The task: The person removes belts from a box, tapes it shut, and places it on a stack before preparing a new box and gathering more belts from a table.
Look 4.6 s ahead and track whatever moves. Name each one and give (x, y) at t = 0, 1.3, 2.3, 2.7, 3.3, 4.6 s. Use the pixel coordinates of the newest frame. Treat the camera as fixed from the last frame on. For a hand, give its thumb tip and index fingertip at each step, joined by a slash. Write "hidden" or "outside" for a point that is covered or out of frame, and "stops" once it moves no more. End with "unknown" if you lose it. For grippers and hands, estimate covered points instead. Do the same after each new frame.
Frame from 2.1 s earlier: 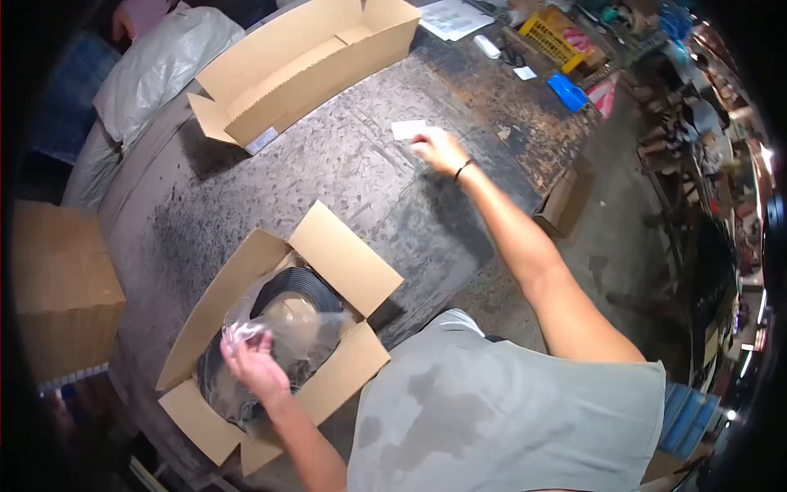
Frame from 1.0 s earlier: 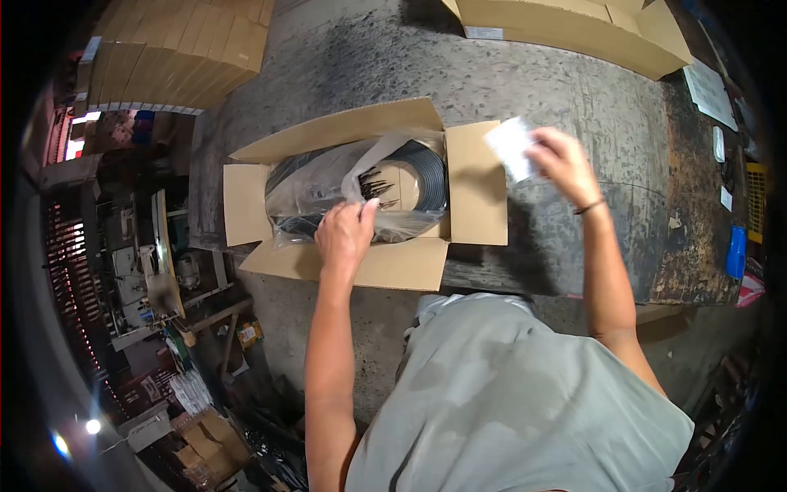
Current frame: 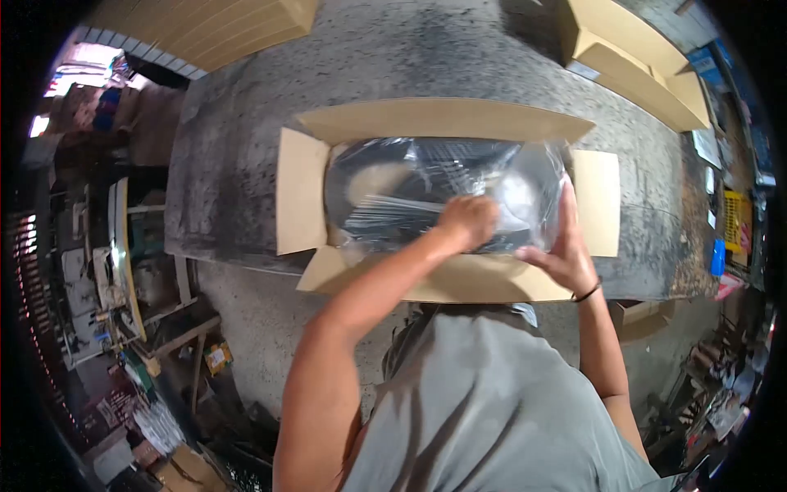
cardboard box packed with belts: (445, 200) (445, 200) (463, 205) (431, 206) (431, 199) (454, 192)
clear plastic bag of black belts: (445, 197) (456, 190) (495, 195) (463, 197) (422, 207) hidden
left hand: (486, 221)/(488, 213) (465, 250)/(484, 216) (572, 180)/(573, 153) (483, 249)/(470, 222) (292, 212)/(249, 200) (337, 187)/(328, 172)
right hand: (532, 240)/(560, 177) (574, 232)/(571, 236) (585, 261)/(597, 230) (548, 270)/(548, 229) (550, 325)/(537, 260) (505, 223)/(521, 188)

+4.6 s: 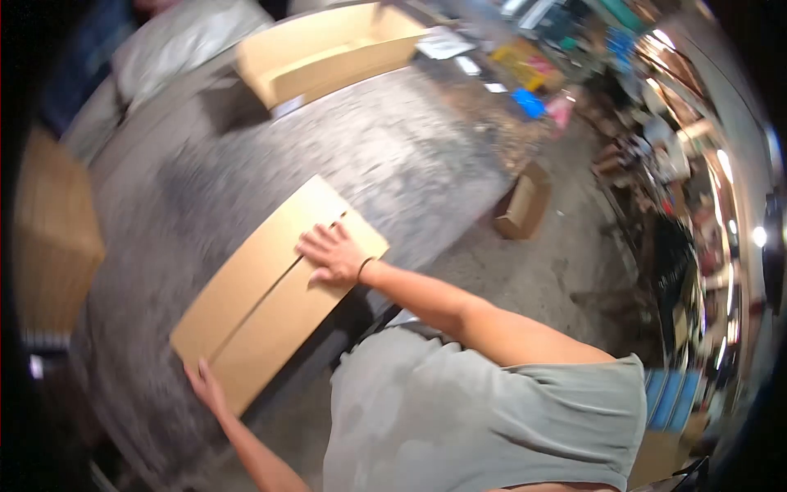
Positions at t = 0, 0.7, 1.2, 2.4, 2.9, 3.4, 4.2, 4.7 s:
cardboard box packed with belts: (277, 289) (402, 208) (414, 197) (402, 211) (402, 202) stops
blue tape dispenser: (529, 103) (529, 103) (521, 106) (425, 154) (408, 178) (402, 170) (409, 183) (409, 188)
left hand: (198, 361)/(187, 355) (379, 248)/(357, 257) (447, 181)/(426, 164) (422, 234)/(399, 212) (374, 153)/(388, 166) (375, 155)/(380, 162) (353, 175)/(347, 172) (367, 163)/(366, 167)
right hand: (312, 281)/(301, 246) (503, 120)/(504, 108) (519, 114)/(522, 99) (434, 158)/(427, 139) (420, 183)/(412, 159) (414, 171)/(409, 154) (418, 180)/(415, 168) (417, 184)/(415, 173)

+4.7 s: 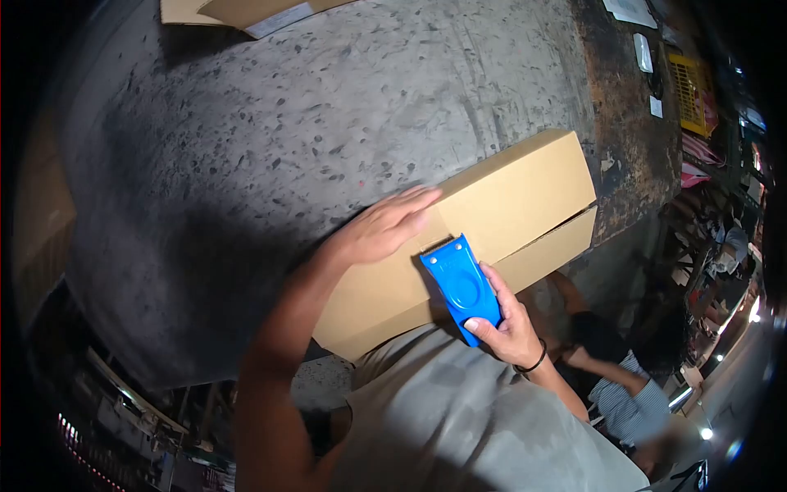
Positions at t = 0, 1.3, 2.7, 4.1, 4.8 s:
blue tape dispenser: (461, 287) (500, 371) (489, 348) (617, 304) (667, 164)
left hand: (417, 216)/(420, 194) (456, 320)/(427, 288) (478, 312)/(475, 282) (439, 247)/(438, 244) (497, 284)/(469, 283)
right hand: (468, 322)/(484, 266) (486, 356)/(500, 313) (481, 346)/(495, 314) (611, 320)/(632, 301) (653, 172)/(669, 157)

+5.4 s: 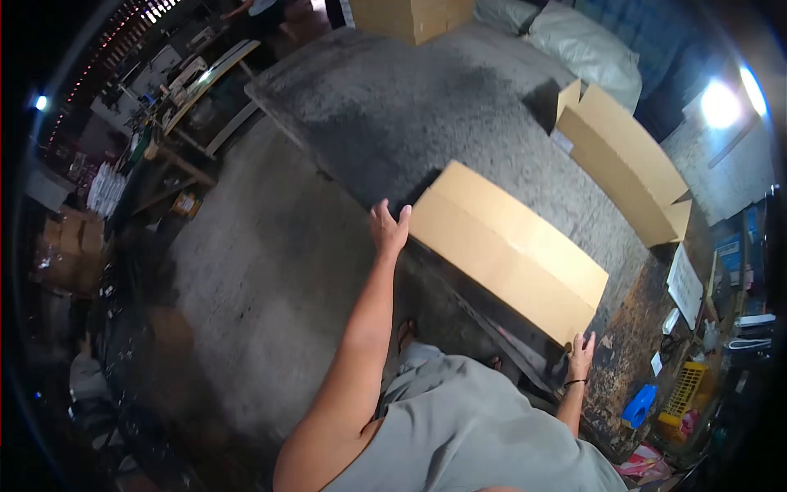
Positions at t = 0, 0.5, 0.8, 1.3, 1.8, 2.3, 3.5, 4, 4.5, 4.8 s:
cardboard box packed with belts: (510, 252) (488, 252) (432, 204) (313, 129) (274, 69) (262, 38) outside outside outside outside
left hand: (408, 209)/(390, 204) (401, 200)/(400, 210) (353, 173)/(363, 183) (236, 156)/(243, 156) (208, 110)/(215, 107) (207, 66)/(214, 64) outside outside outside outside
right hand: (578, 335)/(586, 330) (565, 345)/(566, 346) (531, 282)/(534, 286) (395, 111)/(405, 113) (283, 53)/(297, 52) (252, 32)/(266, 26) outside outside outside outside

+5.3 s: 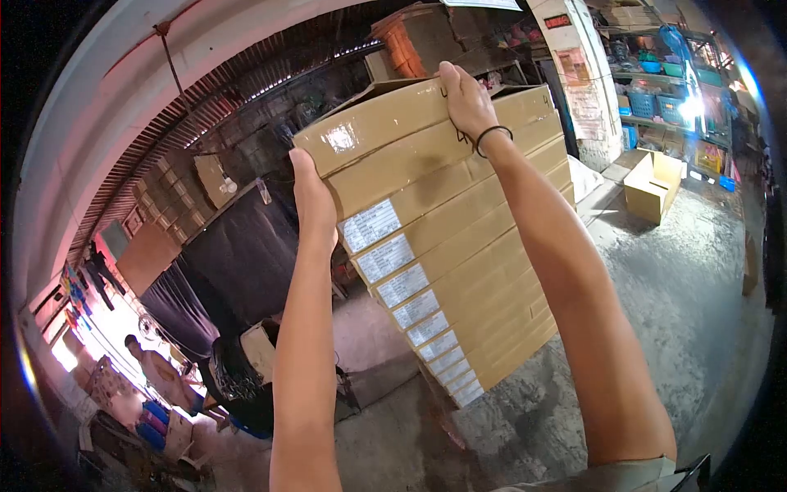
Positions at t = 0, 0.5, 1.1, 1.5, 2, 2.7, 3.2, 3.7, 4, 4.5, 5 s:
cardboard box packed with belts: (375, 123) (386, 119) (397, 110) (397, 110) (397, 110) (397, 110) (397, 110) (397, 110) hidden hidden hidden
left hand: (294, 151)/(323, 144) (318, 159)/(316, 150) (349, 159)/(310, 149) (405, 434)/(451, 401) unknown
right hand: (447, 65)/(444, 76) (438, 68)/(445, 65) (480, 186)/(486, 155) outside unknown

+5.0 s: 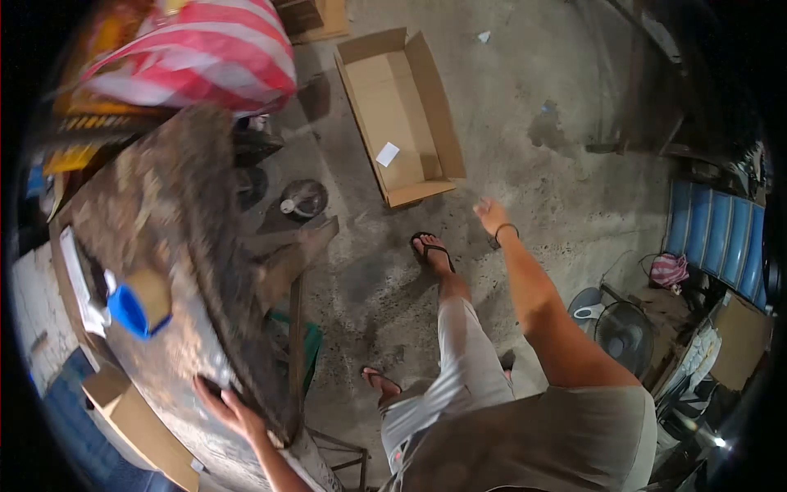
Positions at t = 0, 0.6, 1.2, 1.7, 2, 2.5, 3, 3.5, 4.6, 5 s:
empty open cardboard box: (398, 117) (388, 125) (385, 122) (383, 120) (384, 120) (377, 122) (375, 142) (379, 382) outside (252, 482)
small white paper slip: (387, 154) (387, 154) (387, 154) (367, 155) (353, 144) (357, 160) (349, 168) (275, 377) (254, 459) (257, 462)
right hand: (475, 207)/(485, 198) (442, 176)/(450, 172) (440, 170)/(445, 167) (431, 163)/(431, 155) (435, 153)/(434, 145) (435, 151)/(433, 144) (455, 167)/(451, 154) (521, 468)/(527, 430) (255, 479)/(239, 466) (252, 467)/(245, 463)

